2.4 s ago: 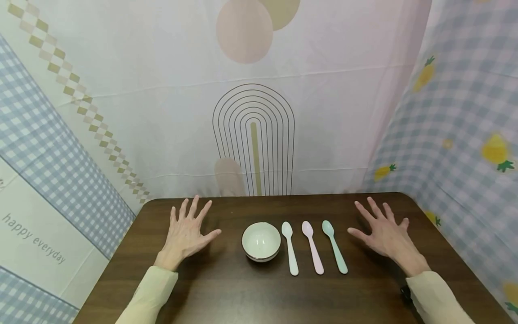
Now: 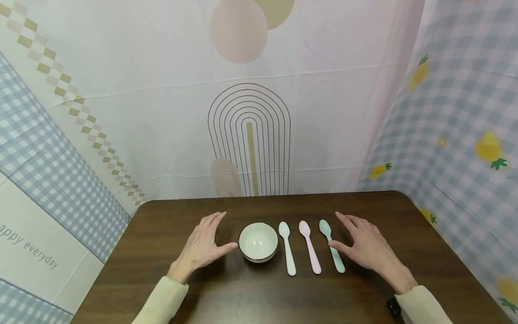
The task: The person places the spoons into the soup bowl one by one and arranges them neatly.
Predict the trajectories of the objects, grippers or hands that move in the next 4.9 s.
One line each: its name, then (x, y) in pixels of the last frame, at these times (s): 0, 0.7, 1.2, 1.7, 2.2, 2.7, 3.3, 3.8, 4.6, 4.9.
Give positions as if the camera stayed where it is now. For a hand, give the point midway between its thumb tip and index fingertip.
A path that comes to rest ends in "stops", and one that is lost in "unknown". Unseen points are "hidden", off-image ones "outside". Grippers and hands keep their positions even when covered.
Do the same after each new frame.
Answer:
left hand: (234, 228) (237, 229) (242, 231) (247, 236) (251, 240) (250, 230) (254, 237) (256, 241) stops
right hand: (334, 226) (330, 230) (324, 232) (320, 235) (317, 239) (313, 242) (307, 248) (302, 252) (298, 260) (297, 263)

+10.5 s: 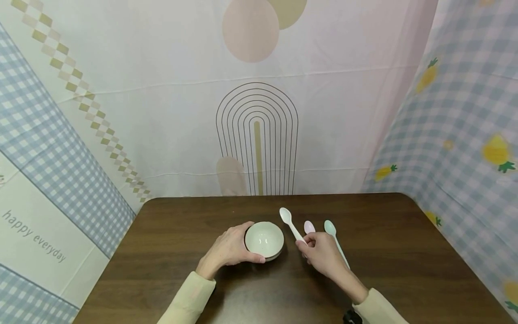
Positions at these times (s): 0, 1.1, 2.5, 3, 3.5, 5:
white plastic spoon: (295, 231) (295, 228) (293, 230) (291, 232) (289, 234) (285, 236)

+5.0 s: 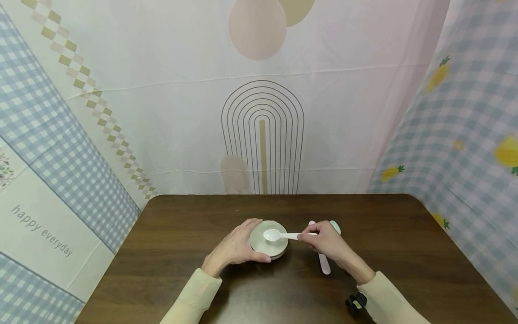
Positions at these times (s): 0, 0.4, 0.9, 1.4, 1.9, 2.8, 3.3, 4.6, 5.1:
white plastic spoon: (289, 236) (287, 236) (286, 235) (285, 235) (284, 235) (282, 235) (282, 235) (279, 231) (278, 229)
right hand: (301, 239) (299, 239) (297, 238) (297, 238) (296, 237) (294, 236) (294, 236) (293, 228) (289, 226)

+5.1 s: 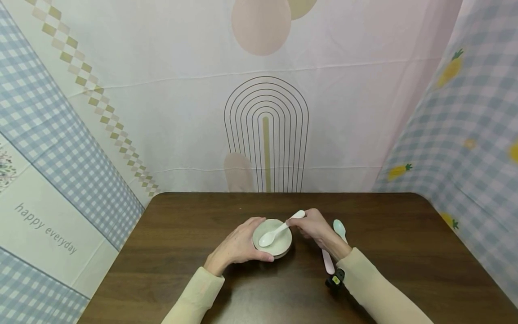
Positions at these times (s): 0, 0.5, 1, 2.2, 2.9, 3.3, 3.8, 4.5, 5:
right hand: (293, 225) (290, 224) (288, 224) (307, 242) (320, 252) (322, 252) (325, 255) stops

